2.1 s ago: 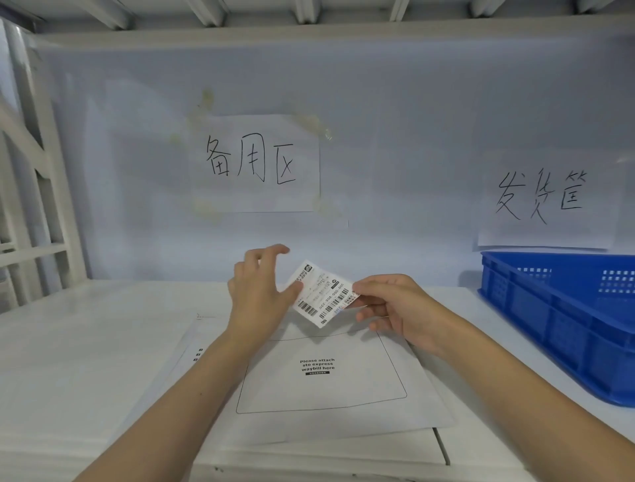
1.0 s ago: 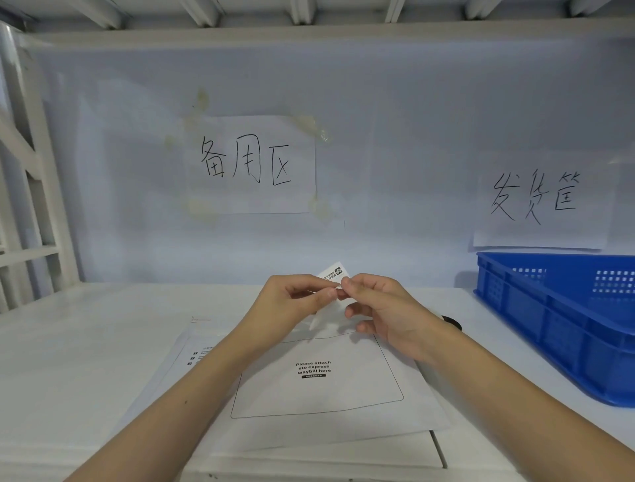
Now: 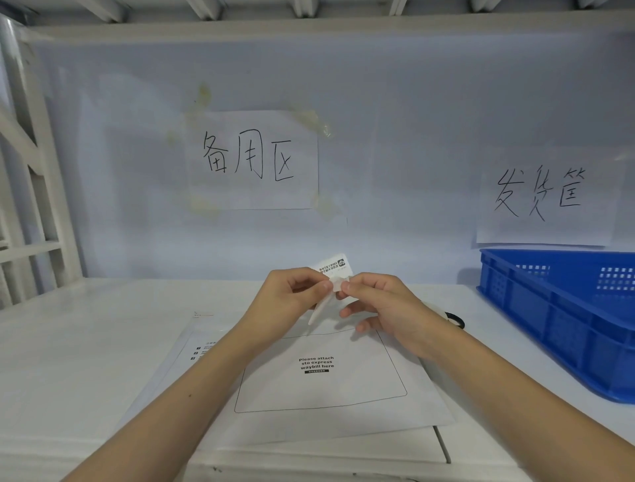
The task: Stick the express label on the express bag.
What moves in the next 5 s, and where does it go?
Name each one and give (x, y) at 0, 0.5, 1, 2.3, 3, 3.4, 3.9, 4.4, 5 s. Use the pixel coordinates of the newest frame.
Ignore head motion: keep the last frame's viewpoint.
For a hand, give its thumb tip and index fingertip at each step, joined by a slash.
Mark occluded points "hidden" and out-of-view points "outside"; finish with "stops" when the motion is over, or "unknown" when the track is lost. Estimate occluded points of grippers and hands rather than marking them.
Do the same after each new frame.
white barcode shipping label: (326, 288) (317, 277) (301, 263) (318, 272) (337, 293) (353, 292) (340, 293) (316, 335) (311, 347)
white label backing paper: hidden (331, 283) (364, 270) (469, 304) stops
left hand: (325, 283)/(332, 290) (302, 264)/(309, 271) (271, 253)/(280, 253) (316, 276)/(323, 286) (329, 297)/(340, 295) (331, 307)/(340, 307) (304, 285)/(314, 285) (260, 353)/(276, 350) (258, 366)/(272, 364)
right hand: (340, 285)/(333, 293) (345, 285)/(347, 296) (392, 265)/(395, 274) (340, 276)/(332, 267) (351, 270)/(347, 260) (380, 272)/(375, 271) (373, 294)/(378, 300) (354, 333)/(364, 335) (349, 341)/(373, 344)

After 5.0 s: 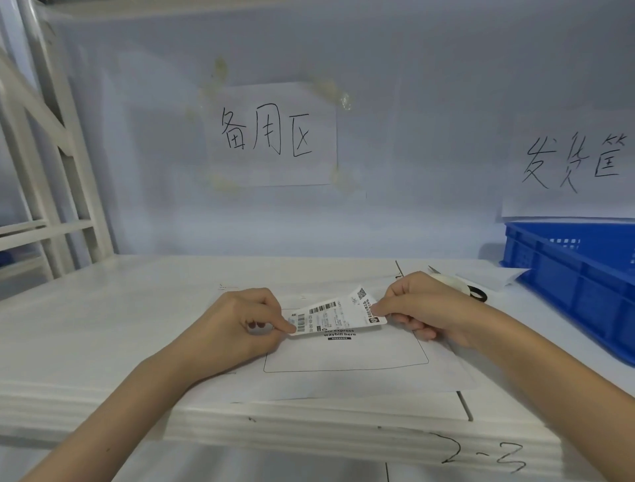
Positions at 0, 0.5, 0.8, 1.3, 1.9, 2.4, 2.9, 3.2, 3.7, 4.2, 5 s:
white barcode shipping label: (334, 315) (334, 318) (334, 319) (335, 323) (335, 327) stops
left hand: (285, 331)/(298, 330) (283, 333)/(299, 331) (285, 334)/(299, 332) (286, 337)/(299, 337) (286, 340)/(298, 339) (286, 341)/(300, 341) (285, 342)/(299, 341) (285, 341)/(299, 341) (286, 341)/(300, 343) (284, 342)/(299, 343) (279, 343)/(299, 345)
right hand: (371, 310)/(395, 313) (373, 315)/(397, 315) (373, 315)/(395, 315) (372, 322)/(392, 322) (373, 329)/(394, 329) (372, 331)/(397, 330) (373, 332)/(394, 333) (372, 330)/(394, 334) (366, 331)/(382, 317) (361, 316)/(383, 311) (344, 303)/(340, 296)

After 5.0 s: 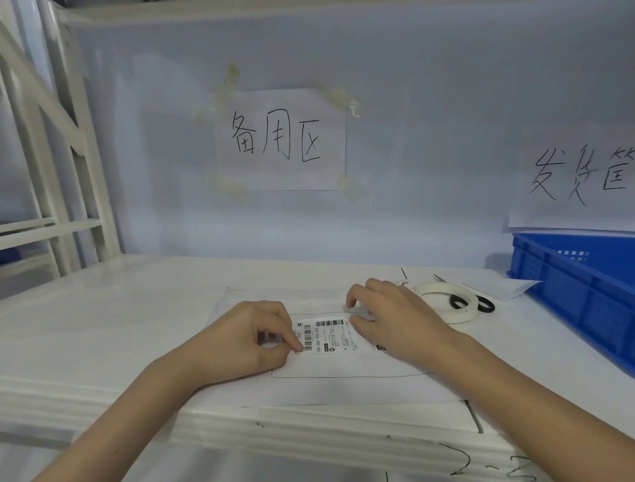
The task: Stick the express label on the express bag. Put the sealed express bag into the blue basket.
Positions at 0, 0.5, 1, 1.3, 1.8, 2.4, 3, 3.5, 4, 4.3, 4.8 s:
white barcode shipping label: (340, 335) (337, 335) (337, 334) (338, 334) (339, 334) (340, 326) (385, 272) (405, 229) hidden hidden hidden
white and orange express envelope: (331, 346) (331, 346) (331, 346) (331, 346) (331, 346) (328, 330) (375, 265) (385, 231) (399, 168) (473, 162) (471, 214)
left hand: (287, 347)/(307, 351) (283, 342)/(299, 353) (288, 333)/(301, 341) (289, 332)/(301, 344) (263, 303)/(273, 310) (267, 307)/(241, 266) (270, 268)/(275, 249) (290, 243)/(293, 223) (316, 212)/(311, 198) (355, 239)/(304, 238) (380, 251)/(377, 233)
right hand: (352, 310)/(348, 302) (339, 317)/(327, 318) (345, 319)/(334, 324) (370, 299)/(357, 305) (399, 286)/(394, 298) (420, 311)/(448, 322) (472, 291)/(470, 269) (378, 323)/(406, 228) (440, 224)/(416, 220) (497, 186)/(470, 193) (561, 218)/(556, 202)

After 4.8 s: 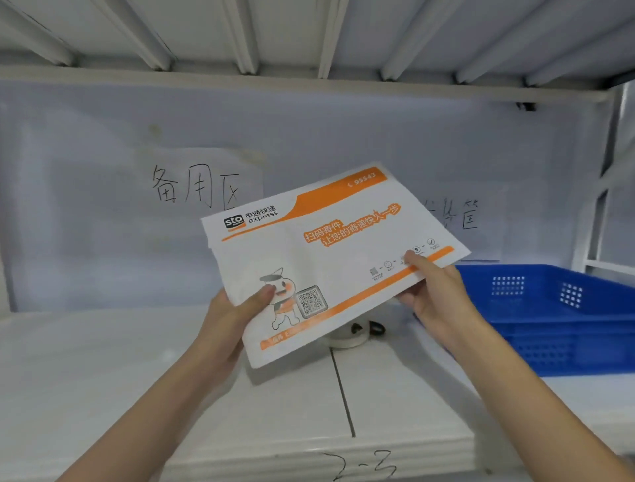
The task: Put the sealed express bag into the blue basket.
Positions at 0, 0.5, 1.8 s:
white and orange express envelope: (332, 258) (477, 267) (525, 295)
left hand: (275, 291)/(275, 275) (373, 259)/(378, 257) (451, 275)/(434, 264)
right hand: (405, 256)/(403, 245) (577, 248)/(590, 235) outside

